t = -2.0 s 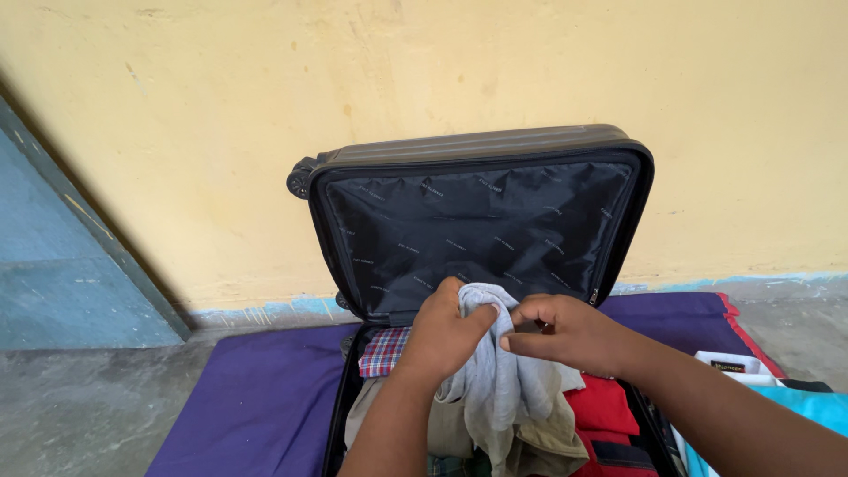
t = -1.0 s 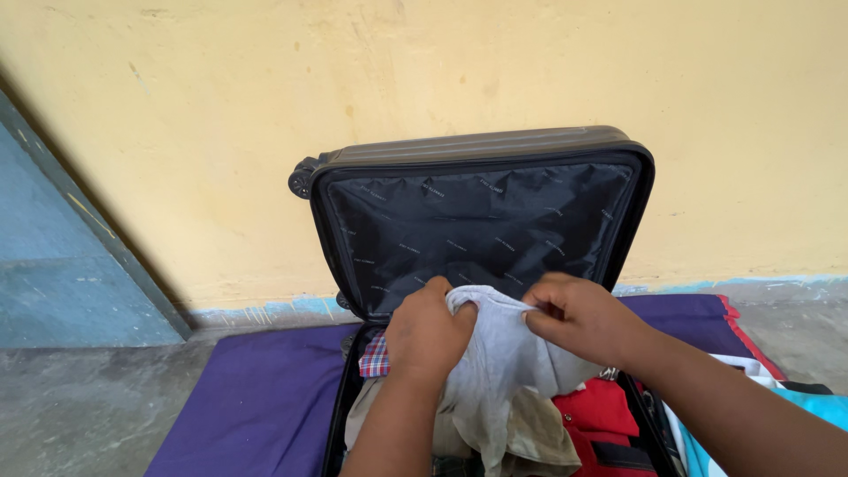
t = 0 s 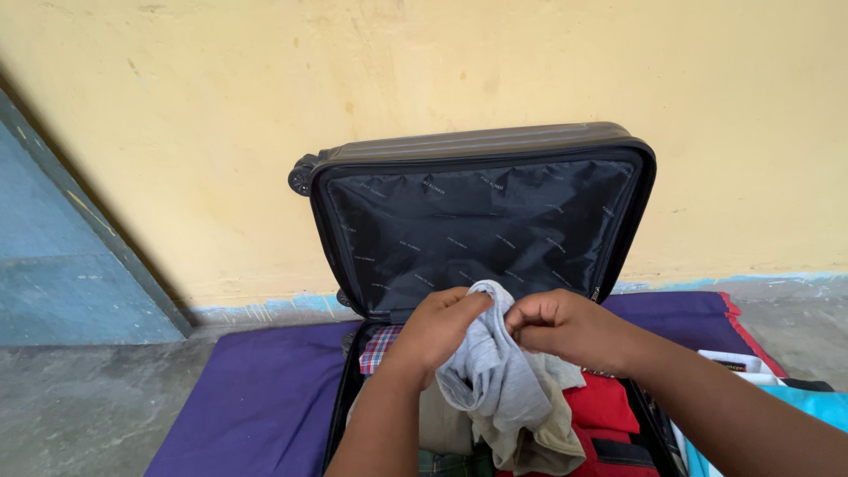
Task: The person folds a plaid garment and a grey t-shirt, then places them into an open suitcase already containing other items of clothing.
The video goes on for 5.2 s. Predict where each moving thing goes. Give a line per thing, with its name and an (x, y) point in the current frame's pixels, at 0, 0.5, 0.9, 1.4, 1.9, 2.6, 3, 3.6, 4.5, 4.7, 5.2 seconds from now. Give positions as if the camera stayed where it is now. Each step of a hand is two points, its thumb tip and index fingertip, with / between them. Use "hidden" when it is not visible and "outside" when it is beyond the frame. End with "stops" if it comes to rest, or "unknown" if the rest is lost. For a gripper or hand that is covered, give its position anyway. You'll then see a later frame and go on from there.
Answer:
grey printed t-shirt: (507, 374) (516, 376) (529, 363) (546, 360) (550, 373) (503, 377) (504, 331) (498, 297) (525, 323) (537, 352) (515, 350)
left hand: (487, 299)/(496, 314) (498, 305)/(493, 289) (477, 303)/(475, 300) (513, 342)/(502, 344) (516, 343)/(476, 261) (488, 314)/(487, 297) (449, 273)/(449, 265) (434, 259)/(433, 250) (446, 354)/(436, 324) (458, 371)/(447, 350) (486, 308)/(487, 278)
right hand: (518, 343)/(504, 344) (510, 318)/(502, 313) (521, 301)/(511, 302) (533, 287)/(519, 289) (524, 313)/(514, 305) (503, 366)/(487, 343) (517, 308)/(521, 299) (561, 277)/(562, 267) (565, 267)/(548, 256) (550, 290)/(527, 272) (516, 318)/(509, 290)

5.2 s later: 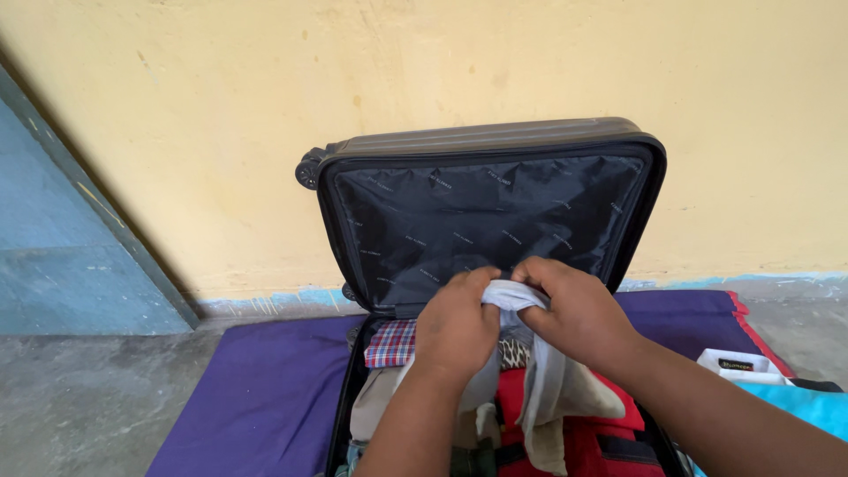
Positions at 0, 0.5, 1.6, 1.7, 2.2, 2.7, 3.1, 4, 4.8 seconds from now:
grey printed t-shirt: (523, 344) (510, 325) (500, 359) (498, 356) (494, 350) (498, 352) (495, 353) (487, 338) (486, 326)
left hand: (494, 301)/(496, 271) (447, 272)/(447, 268) (476, 271)/(460, 268) (466, 268)/(448, 271) (455, 267)/(440, 272) (475, 273)/(460, 273) (470, 271)/(454, 273) (439, 260)/(424, 264) (428, 261)/(412, 264)
right hand: (524, 312)/(518, 284) (580, 297)/(575, 280) (526, 340)/(525, 338) (514, 356)/(521, 351) (526, 334)/(537, 341) (528, 330)/(550, 348) (514, 347)/(532, 362) (537, 330)/(547, 338) (560, 314)/(559, 319)

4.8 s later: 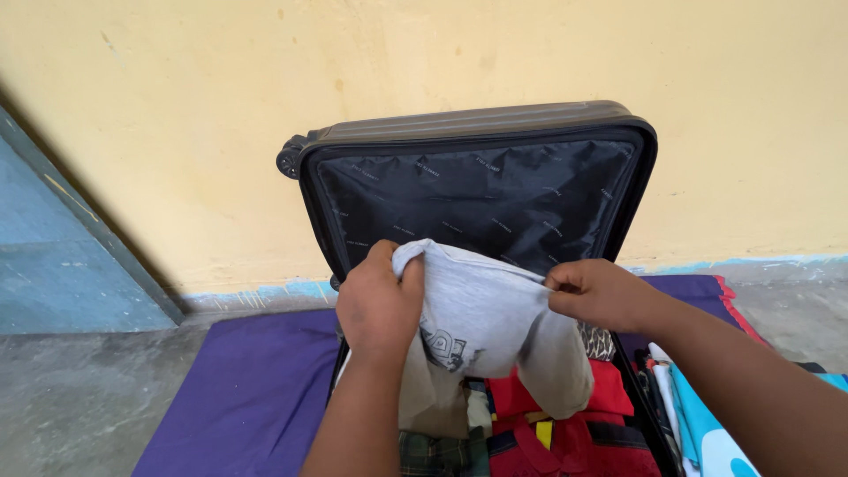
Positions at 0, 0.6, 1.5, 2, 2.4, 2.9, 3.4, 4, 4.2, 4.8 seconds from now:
grey printed t-shirt: (477, 318) (499, 327) (485, 315) (496, 311) (505, 341) (504, 373) (481, 365) (470, 373) (483, 383) (482, 356)
left hand: (415, 252)/(399, 255) (397, 246)/(385, 257) (387, 246)/(376, 250) (406, 259)/(395, 265) (517, 306)/(467, 306) (499, 331)/(496, 312) (483, 308)/(488, 293) (477, 333)/(483, 316) (482, 338)/(500, 325) (470, 322)/(476, 307)
right hand: (553, 303)/(552, 308) (545, 322)/(535, 310) (574, 320)/(568, 309) (577, 285)/(567, 277) (549, 292)/(532, 277) (518, 321)/(517, 303) (519, 325)/(522, 325) (534, 334)/(531, 324) (528, 335)/(521, 330) (541, 302)/(530, 306)

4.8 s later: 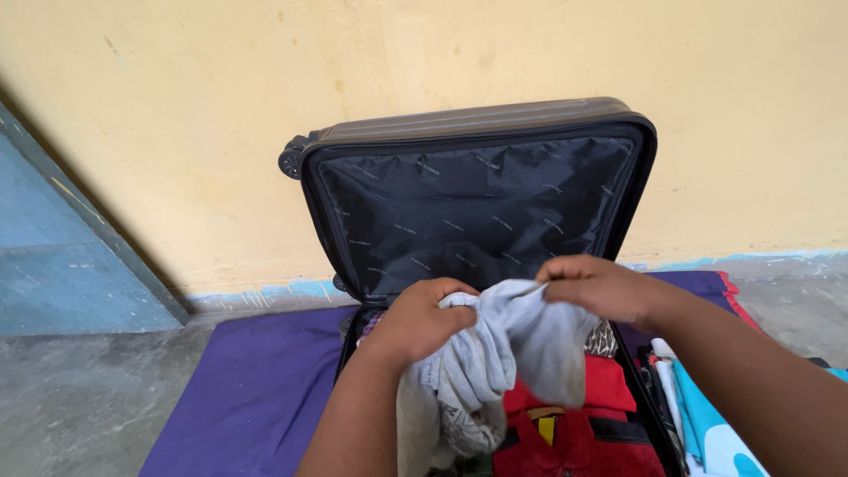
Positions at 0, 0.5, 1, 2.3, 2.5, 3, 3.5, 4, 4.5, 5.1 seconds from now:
grey printed t-shirt: (484, 351) (494, 319) (501, 328) (494, 324) (488, 318) (512, 351) (542, 401) (527, 396) (518, 385) (520, 371)
left hand: (471, 317)/(477, 303) (394, 277)/(384, 268) (419, 278)/(396, 290) (402, 304)/(384, 297) (394, 280)/(396, 282) (416, 326)/(392, 316) (463, 357)/(439, 351) (454, 358)/(435, 354) (453, 352)/(443, 351) (452, 363)/(422, 348)
right hand: (542, 297)/(531, 302) (611, 284)/(605, 277) (648, 302)/(641, 291) (612, 286)/(621, 284) (610, 297)/(608, 291) (640, 291)/(639, 283) (620, 347)/(623, 336) (602, 354)/(613, 353) (548, 335)/(548, 320) (454, 417)/(448, 394)

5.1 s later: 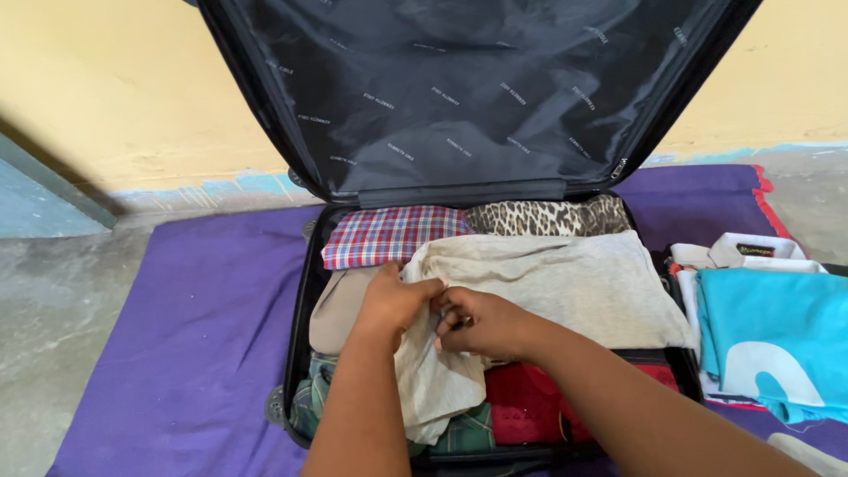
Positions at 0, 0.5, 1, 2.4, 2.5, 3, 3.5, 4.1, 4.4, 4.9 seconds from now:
grey printed t-shirt: (523, 291) (528, 294) (539, 295) (469, 295) (463, 295) (454, 298) (445, 300) (490, 288) (493, 288) (506, 290)
left hand: (439, 282)/(402, 263) (407, 277)/(395, 280) (447, 231)/(430, 233) (402, 227)/(426, 250) (388, 229)/(404, 252) (389, 237)/(421, 252) (406, 282)/(406, 272) (369, 276)/(378, 275) (365, 270)/(379, 274) (375, 269)/(377, 265)
right hand: (441, 348)/(434, 319) (434, 341)/(440, 324) (446, 284)/(445, 280) (444, 244)/(418, 240) (446, 232)/(419, 239) (435, 238)/(408, 245) (432, 258)/(446, 240) (393, 327)/(413, 347) (405, 325)/(413, 337) (426, 306)/(440, 322)

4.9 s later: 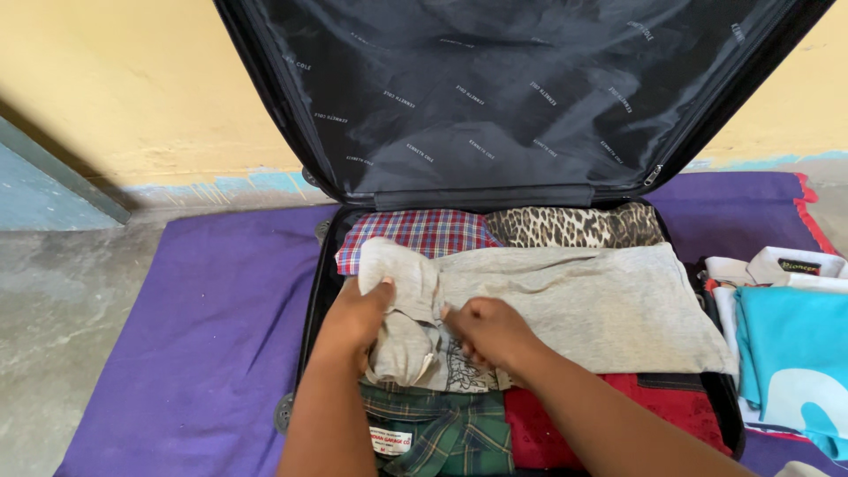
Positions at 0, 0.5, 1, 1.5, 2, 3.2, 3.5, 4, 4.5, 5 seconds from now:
grey printed t-shirt: (530, 305) (544, 296) (508, 321) (485, 312) (490, 323) (542, 315) (550, 326) (541, 328) stops
left hand: (391, 279)/(393, 274) (421, 243)/(439, 265) (443, 257)/(430, 275) (399, 250)/(438, 267) (433, 269)/(440, 281) (490, 256)/(487, 263) (507, 260)/(486, 260) (499, 274)/(470, 275) (494, 268)/(493, 276) (480, 273)/(485, 272)
right hand: (444, 318)/(458, 336) (447, 258)/(445, 265) (490, 299)/(483, 282) (471, 290)/(448, 263) (483, 305)/(496, 283) (529, 279)/(518, 265) (535, 280)/(513, 278) (526, 279)/(533, 285) (519, 281)/(520, 281) (536, 269)/(553, 276)

